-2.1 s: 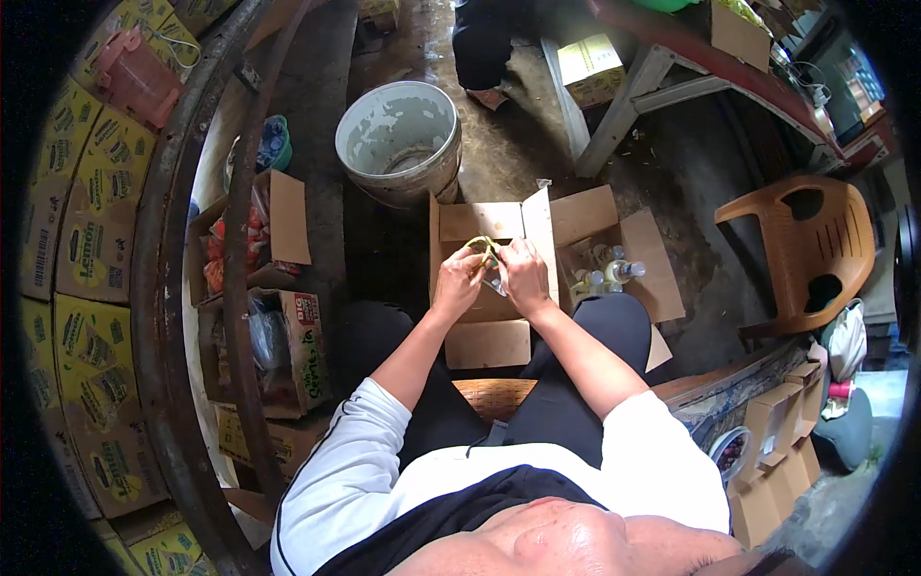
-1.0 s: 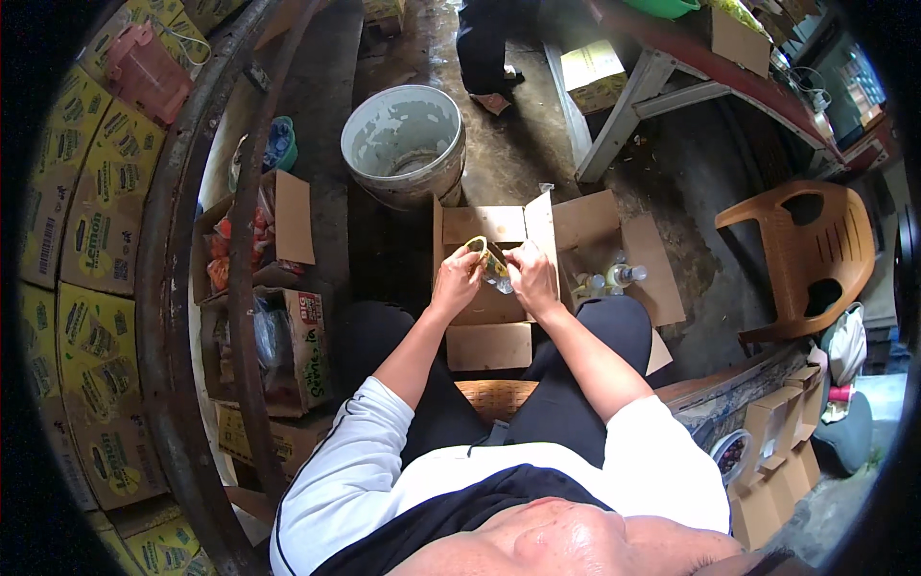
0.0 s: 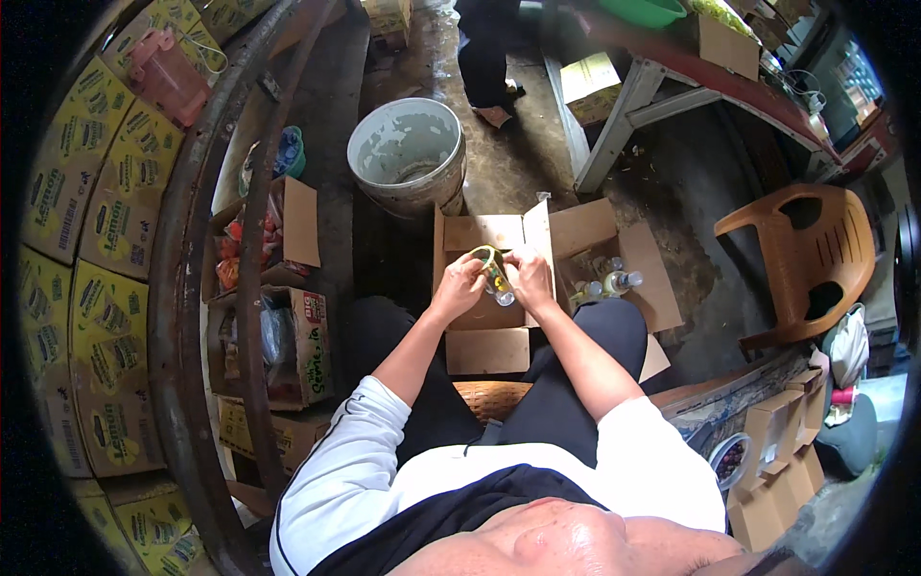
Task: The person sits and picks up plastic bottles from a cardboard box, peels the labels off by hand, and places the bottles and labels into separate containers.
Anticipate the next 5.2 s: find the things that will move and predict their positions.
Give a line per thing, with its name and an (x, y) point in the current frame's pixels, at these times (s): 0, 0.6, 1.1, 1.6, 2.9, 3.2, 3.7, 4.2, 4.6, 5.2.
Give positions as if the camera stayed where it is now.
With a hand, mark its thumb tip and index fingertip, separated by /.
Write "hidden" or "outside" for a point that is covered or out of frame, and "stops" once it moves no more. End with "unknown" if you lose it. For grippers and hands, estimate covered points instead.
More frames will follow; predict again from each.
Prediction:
clear plastic cup with yellow rim: (497, 278) (495, 282) (497, 284) (492, 283) (500, 284) (490, 268) (481, 258) (471, 264) (473, 270) (480, 269)
left hand: (485, 274)/(486, 270) (486, 274)/(489, 269) (486, 276)/(491, 271) (482, 269)/(484, 263) (490, 276)/(490, 269) (493, 266)/(471, 243) (492, 272)/(477, 246) (480, 276)/(465, 255) (480, 283)/(468, 263) (488, 288)/(482, 258)

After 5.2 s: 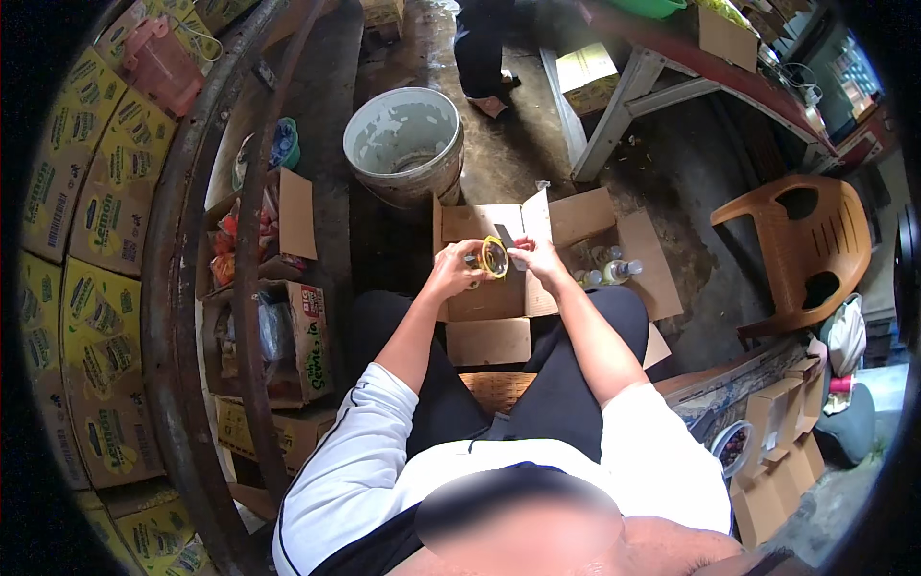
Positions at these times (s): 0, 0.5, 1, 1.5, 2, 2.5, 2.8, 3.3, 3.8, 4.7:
clear plastic cup with yellow rim: (485, 258) (477, 240) (455, 233) (443, 229) (448, 232) (450, 229) (440, 229) (451, 233) stops
small knife blade: (507, 238) (505, 226) (504, 228) (487, 244) (489, 245) (490, 246) (494, 243) (489, 247) (496, 246) (486, 251)
left hand: (493, 277)/(487, 247) (486, 255)/(458, 225) (468, 227)/(471, 227) (461, 228)/(438, 222) (464, 231)/(446, 226) (465, 232)/(445, 219) (456, 230)/(435, 220) (462, 229)/(446, 224) stops
right hand: (510, 251)/(513, 244) (507, 237)/(512, 233) (503, 241)/(508, 239) (497, 259)/(496, 250) (496, 258)/(497, 251) (498, 254)/(498, 247) (501, 253)/(500, 246) (492, 258)/(495, 253) (501, 254)/(501, 252) (492, 261)/(494, 257)

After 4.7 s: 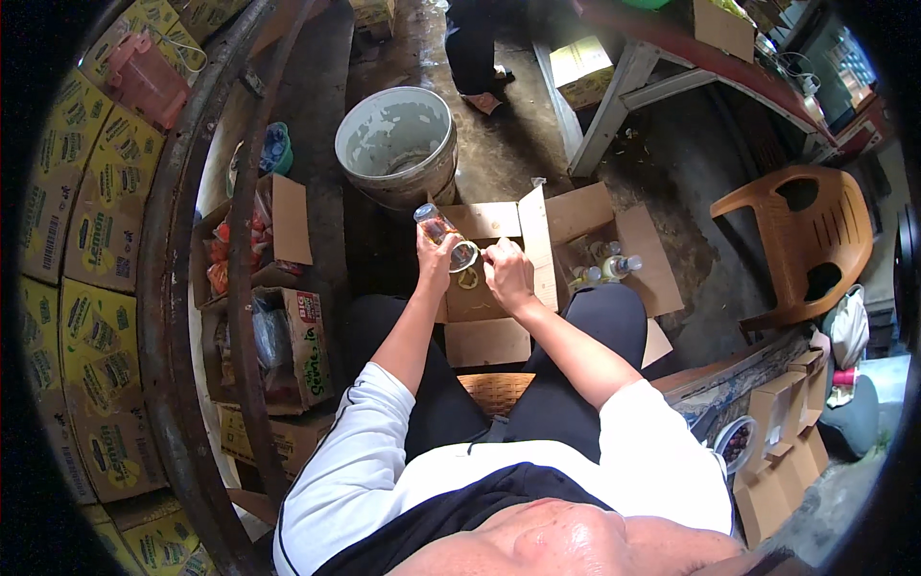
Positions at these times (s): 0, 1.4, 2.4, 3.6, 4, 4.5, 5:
small knife blade: (479, 252) (486, 248) (487, 251) (498, 238) (495, 238) stops
left hand: (457, 232)/(439, 222) (457, 223)/(446, 215) (451, 228)/(448, 216) (433, 220)/(429, 216) (461, 224)/(432, 218) (460, 220)/(434, 223) (464, 227)/(443, 227)
right hand: (486, 262)/(488, 258) (498, 263)/(502, 261) (501, 263)/(503, 261) (506, 252)/(509, 248) (503, 250)/(504, 247) (495, 259)/(498, 255) (494, 255)/(496, 249)

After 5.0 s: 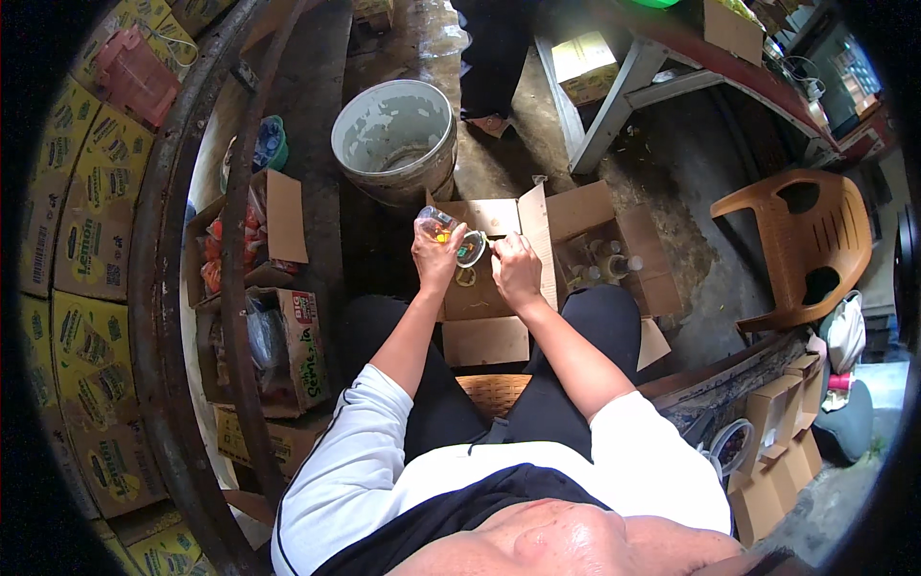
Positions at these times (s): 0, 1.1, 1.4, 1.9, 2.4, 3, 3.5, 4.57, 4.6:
clear plastic cup with yellow rim: (450, 236) (445, 241) (445, 238) (475, 251) (482, 252) (589, 209) (648, 255) (627, 264) (626, 265)
small knife blade: (488, 242) (490, 241) (503, 221) (501, 221) (494, 219) (600, 206) hidden (645, 262) (645, 262)
left hand: (463, 226)/(441, 226) (453, 230)/(437, 226) (451, 232)/(437, 223) (484, 246)/(467, 235) (494, 267)/(476, 243) (492, 261)/(469, 220) (479, 256)/(470, 236) (476, 258)/(471, 244) (476, 258)/(471, 244)
right hand: (493, 255)/(496, 249) (492, 251)/(496, 245) (503, 236)/(510, 226) (504, 235)/(507, 226) (507, 234)/(504, 231) (586, 212)/(606, 205) (648, 253)/(664, 251) (635, 270)/(641, 266) (635, 270)/(640, 266)

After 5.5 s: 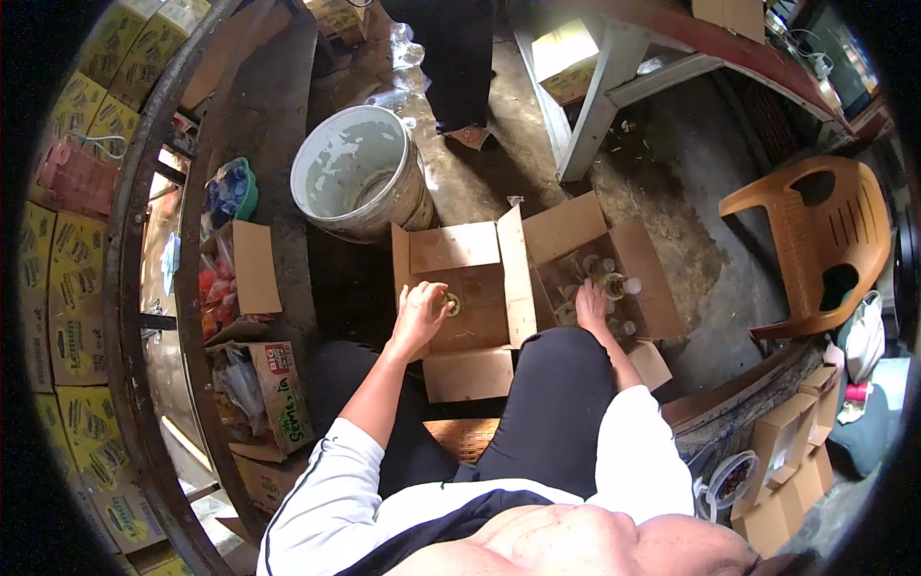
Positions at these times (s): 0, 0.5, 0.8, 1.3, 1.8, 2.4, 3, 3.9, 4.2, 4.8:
clear plastic cup with yellow lid: hidden (583, 294) (591, 276) (509, 235) (414, 262) (435, 279) (445, 282) (436, 281) (446, 282) (449, 287)
left hand: (451, 305)/(445, 287) (457, 302)/(452, 283) (454, 302)/(451, 283) (469, 279)/(481, 285) (406, 250)/(432, 247) (452, 294)/(440, 262) (454, 292)/(435, 261) (455, 289)/(443, 259) (470, 295)/(452, 264) (476, 296)/(451, 263)
right hand: (584, 295)/(585, 290) (591, 298)/(599, 286) (599, 279)/(613, 270) (515, 246)/(533, 227) (425, 305)/(441, 278) (485, 283)/(475, 269) (473, 293)/(458, 281) (491, 274)/(489, 263) (480, 279)/(478, 270) (470, 290)/(458, 276)

